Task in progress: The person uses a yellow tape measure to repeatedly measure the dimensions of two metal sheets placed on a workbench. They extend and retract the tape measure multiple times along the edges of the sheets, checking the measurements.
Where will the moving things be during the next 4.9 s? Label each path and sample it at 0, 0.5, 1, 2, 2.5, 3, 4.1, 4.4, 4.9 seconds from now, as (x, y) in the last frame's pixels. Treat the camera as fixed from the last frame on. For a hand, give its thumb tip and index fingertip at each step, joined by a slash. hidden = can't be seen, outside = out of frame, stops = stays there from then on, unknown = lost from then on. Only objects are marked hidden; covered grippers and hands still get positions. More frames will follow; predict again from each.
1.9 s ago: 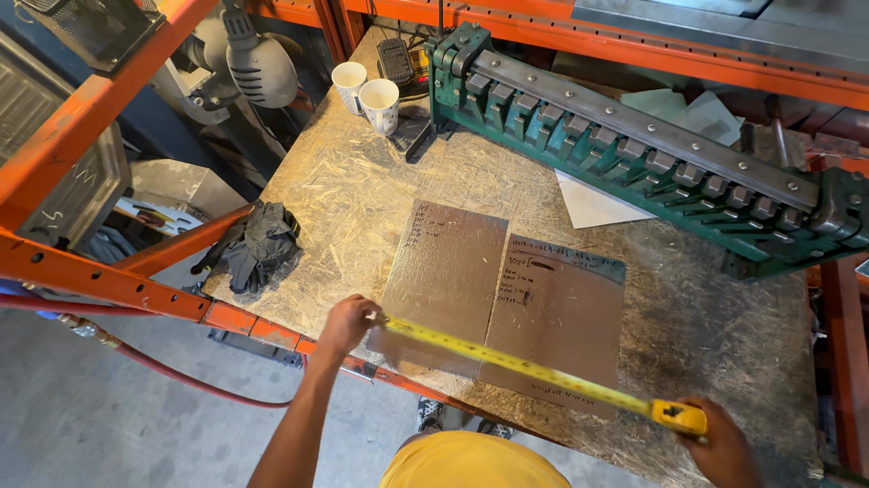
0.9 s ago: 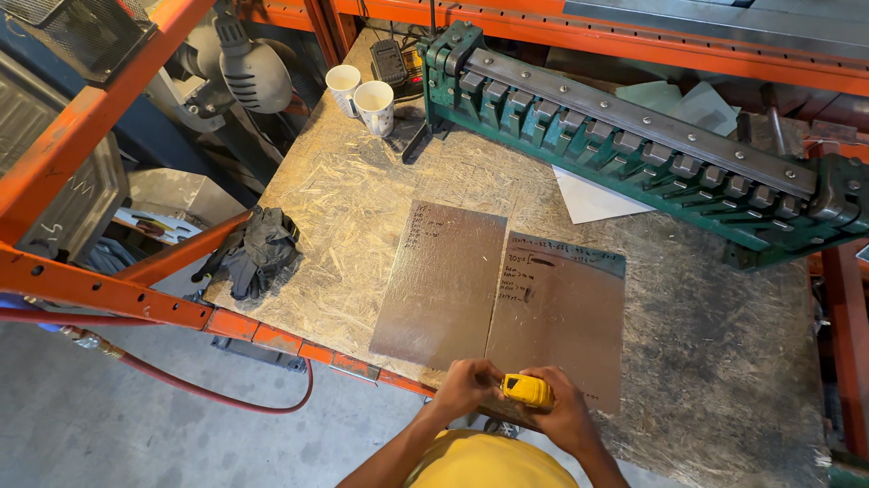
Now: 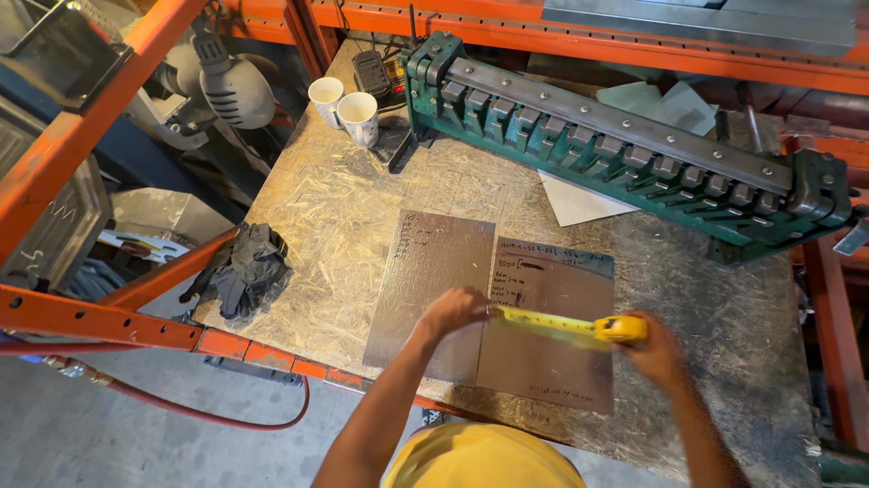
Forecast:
yellow tape measure: (621, 329) (708, 341) (703, 340) (583, 318) (514, 330) (476, 299) (577, 286) (570, 287) (530, 288)
left hand: (493, 322)/(494, 309) (489, 304)/(491, 295) (489, 302)/(492, 292) (528, 314)/(529, 302) (486, 335)/(490, 325) (417, 304)/(420, 290) (380, 268)/(382, 259) (378, 266)/(382, 259) (457, 285)/(460, 273)
right hand: (609, 354)/(621, 320) (699, 361)/(707, 331) (693, 360)/(704, 332) (572, 342)/(582, 308) (508, 351)/(512, 318) (476, 319)/(475, 286) (572, 306)/(577, 273) (568, 307)/(570, 274) (520, 310)/(528, 275)

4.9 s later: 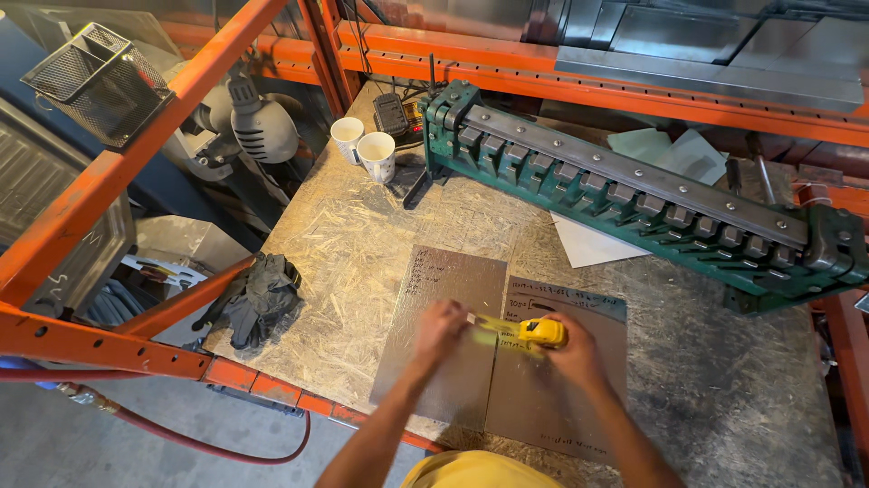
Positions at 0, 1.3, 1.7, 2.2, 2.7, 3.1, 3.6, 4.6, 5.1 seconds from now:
yellow tape measure: (543, 332) (709, 469) outside outside (754, 487) (652, 449) (571, 431) (557, 433) (554, 383)
left hand: (469, 325)/(472, 313) (496, 418)/(498, 404) (492, 420)/(497, 402) (491, 417)/(495, 402) (490, 417)/(494, 403) (525, 445)/(528, 428) (536, 439)/(539, 421) (539, 446)/(530, 441) (516, 421)/(513, 418)
right hand: (533, 355)/(541, 320) (702, 487)/(708, 452) outside/(762, 478) outside/(760, 475) outside/(754, 463) (651, 471)/(652, 434) (568, 460)/(571, 419) (539, 459)/(568, 412) (546, 407)/(567, 353)

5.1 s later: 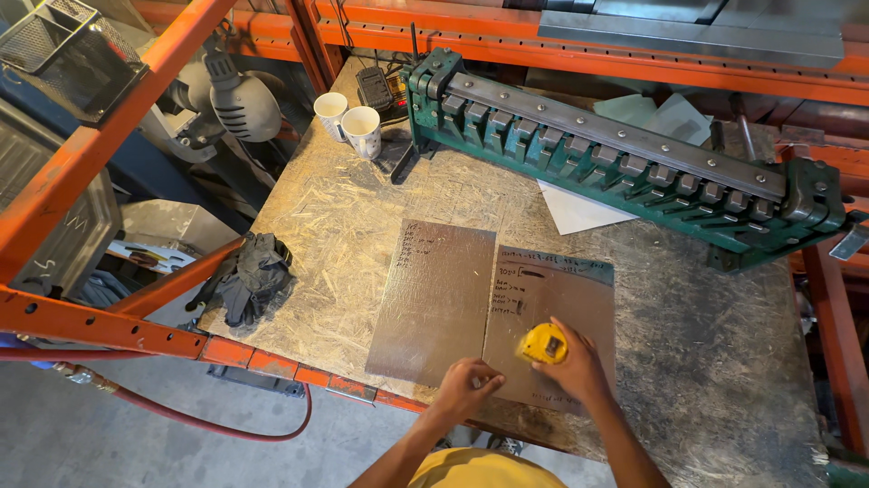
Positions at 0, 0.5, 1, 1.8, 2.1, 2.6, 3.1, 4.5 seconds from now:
yellow tape measure: (543, 346) (539, 343) (539, 343) (539, 343) (539, 343) (539, 343) (536, 341) (569, 369)
left hand: (505, 381)/(503, 379) (467, 354)/(465, 328) (449, 351)/(446, 326) (448, 351)/(445, 327) (448, 351)/(445, 326) (447, 351)/(445, 327) (447, 354)/(444, 330) (549, 380)/(551, 362)
right hand: (535, 367)/(554, 316) (562, 359)/(575, 332) (573, 374)/(579, 349) (573, 374)/(580, 348) (573, 373)/(579, 348) (570, 363)/(578, 346) (532, 358)/(558, 321) (568, 387)/(567, 349)

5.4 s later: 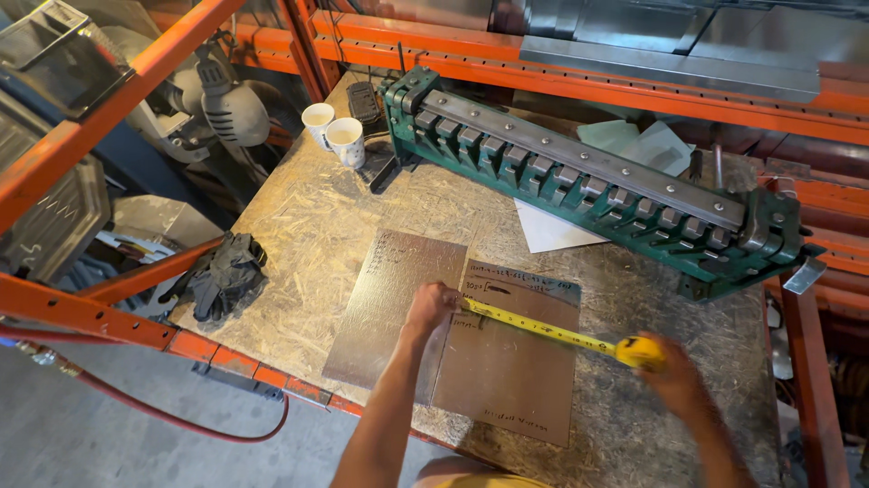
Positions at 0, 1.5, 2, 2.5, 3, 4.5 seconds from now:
yellow tape measure: (641, 352) (676, 344) (598, 336) (541, 339) (500, 344) (492, 368)
left hand: (464, 298)/(464, 298) (463, 293)/(462, 291) (489, 316)/(490, 310) (512, 344)/(512, 329) (475, 352)/(478, 335) (323, 339)/(328, 324)
right hand: (638, 374)/(640, 335) (677, 364)/(683, 327) (601, 358)/(602, 316) (538, 360)/(541, 322) (498, 365)/(498, 322) (493, 386)/(494, 348)

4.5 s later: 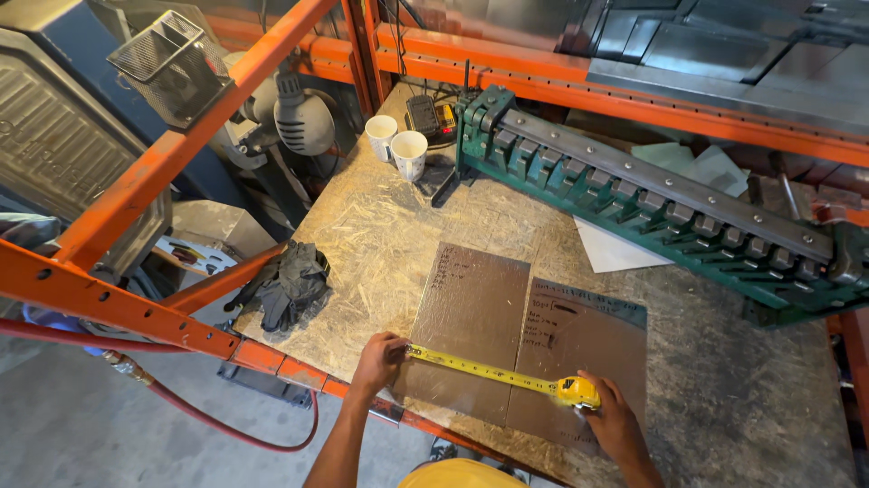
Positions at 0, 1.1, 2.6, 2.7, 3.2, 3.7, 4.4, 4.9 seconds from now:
yellow tape measure: (577, 393) (576, 393) (558, 399) (559, 401) (552, 396) stops
left hand: (405, 357)/(409, 342) (405, 357)/(410, 342) (540, 409)/(536, 401) (543, 407)/(535, 401) (495, 386)/(495, 380) (442, 384)/(452, 351) (442, 380)/(450, 347) (432, 379)/(453, 347)
right hand: (580, 411)/(580, 372) (581, 413)/(580, 372) (549, 425)/(571, 373) (551, 426)/(572, 376) (543, 424)/(570, 368) (594, 447)/(607, 399) (596, 446)/(610, 399) (596, 413)/(599, 395)

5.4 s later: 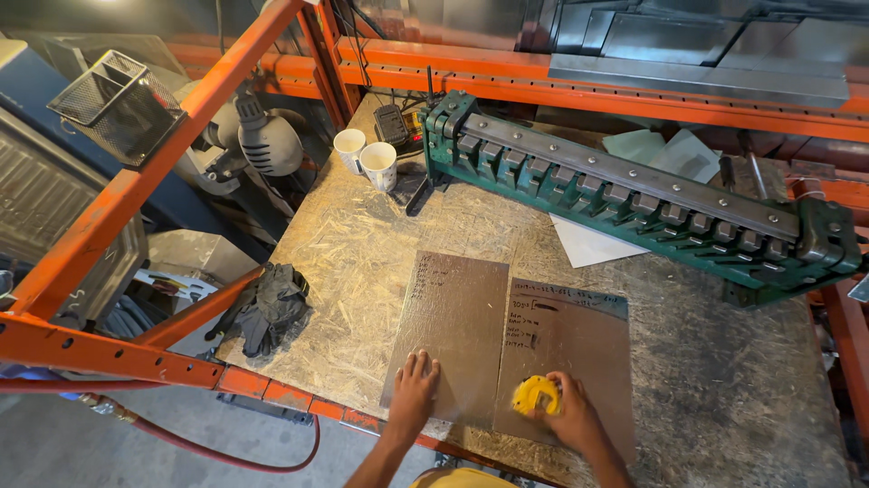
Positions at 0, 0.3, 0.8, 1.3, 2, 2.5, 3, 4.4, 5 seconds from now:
yellow tape measure: (535, 396) (532, 407) (540, 420) (569, 420) (572, 422) (629, 432) (721, 463) (715, 455) (702, 463)
left hand: (427, 395)/(436, 360) (486, 416)/(486, 418) (527, 421)/(529, 403) (526, 416)/(531, 403) (532, 417)/(535, 410) (510, 403)/(516, 393) (504, 413)/(507, 399) stops
right hand: (530, 413)/(549, 378) (524, 429)/(537, 388) (540, 440)/(542, 404) (561, 437)/(569, 401) (566, 441)/(571, 404) (620, 452)/(628, 414) (713, 479)/(725, 444) (709, 474)/(722, 432) (688, 470)/(707, 434)

